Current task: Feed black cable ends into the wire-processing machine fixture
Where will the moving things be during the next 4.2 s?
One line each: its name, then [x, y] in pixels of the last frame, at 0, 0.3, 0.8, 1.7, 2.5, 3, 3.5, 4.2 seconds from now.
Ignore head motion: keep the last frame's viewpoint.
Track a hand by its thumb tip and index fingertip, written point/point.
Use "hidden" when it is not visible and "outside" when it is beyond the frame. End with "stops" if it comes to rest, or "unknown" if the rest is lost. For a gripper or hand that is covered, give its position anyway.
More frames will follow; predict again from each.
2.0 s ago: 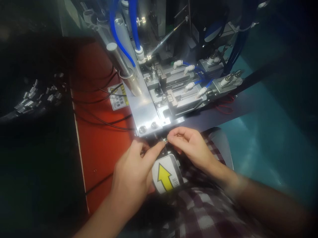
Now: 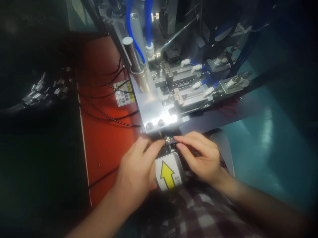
right hand: [180, 145]/[174, 139] [177, 141]/[174, 140] [171, 136]/[171, 140] [173, 137]/[173, 141] stops

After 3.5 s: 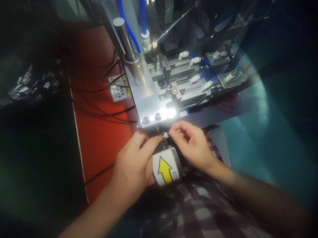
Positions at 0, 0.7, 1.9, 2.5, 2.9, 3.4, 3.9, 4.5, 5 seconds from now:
left hand: [149, 149]/[162, 139] [150, 148]/[160, 140] [150, 148]/[161, 142] [150, 148]/[162, 142] [149, 148]/[161, 141] [145, 145]/[153, 142] [146, 145]/[154, 142] [144, 146]/[154, 142] [145, 147]/[156, 143]

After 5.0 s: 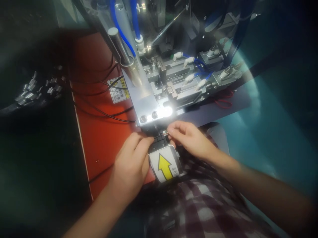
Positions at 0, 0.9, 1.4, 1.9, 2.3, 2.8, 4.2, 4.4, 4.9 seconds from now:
black cable with stripped wire end: [160, 136] [163, 132] [165, 131] [165, 132] [166, 132] [163, 132] stops
left hand: [144, 145]/[155, 141] [143, 148]/[162, 133] [144, 149]/[162, 132] [143, 151]/[162, 132] [146, 146]/[162, 132] [144, 146]/[157, 137] stops

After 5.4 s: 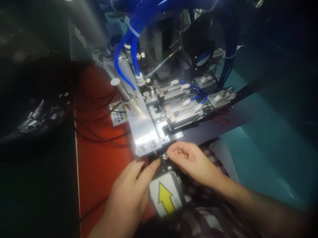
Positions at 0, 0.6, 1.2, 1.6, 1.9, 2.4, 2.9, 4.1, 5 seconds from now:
black cable with stripped wire end: [163, 158] [162, 159] [163, 158] [160, 160] [160, 161] [156, 163] stops
left hand: [144, 174]/[158, 161] [145, 175]/[158, 162] [146, 173]/[158, 163] [144, 173]/[155, 166] [143, 172]/[154, 167] [129, 182]/[141, 171] [124, 180]/[140, 173] [127, 181]/[142, 174] [125, 181]/[139, 173]
right hand: [166, 153]/[167, 158] [168, 153]/[168, 158] [170, 148]/[170, 156] [167, 154]/[169, 160] stops

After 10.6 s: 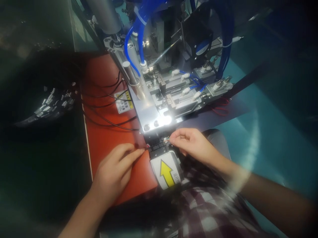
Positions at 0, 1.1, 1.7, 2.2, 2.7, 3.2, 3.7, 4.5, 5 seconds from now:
right hand: [169, 141]/[172, 144] [171, 133]/[170, 137] [170, 137]/[170, 142] [170, 136]/[170, 141] [166, 138]/[165, 142] [172, 136]/[170, 139] [171, 137]/[171, 143] [171, 135]/[171, 141] [171, 138]/[171, 140]

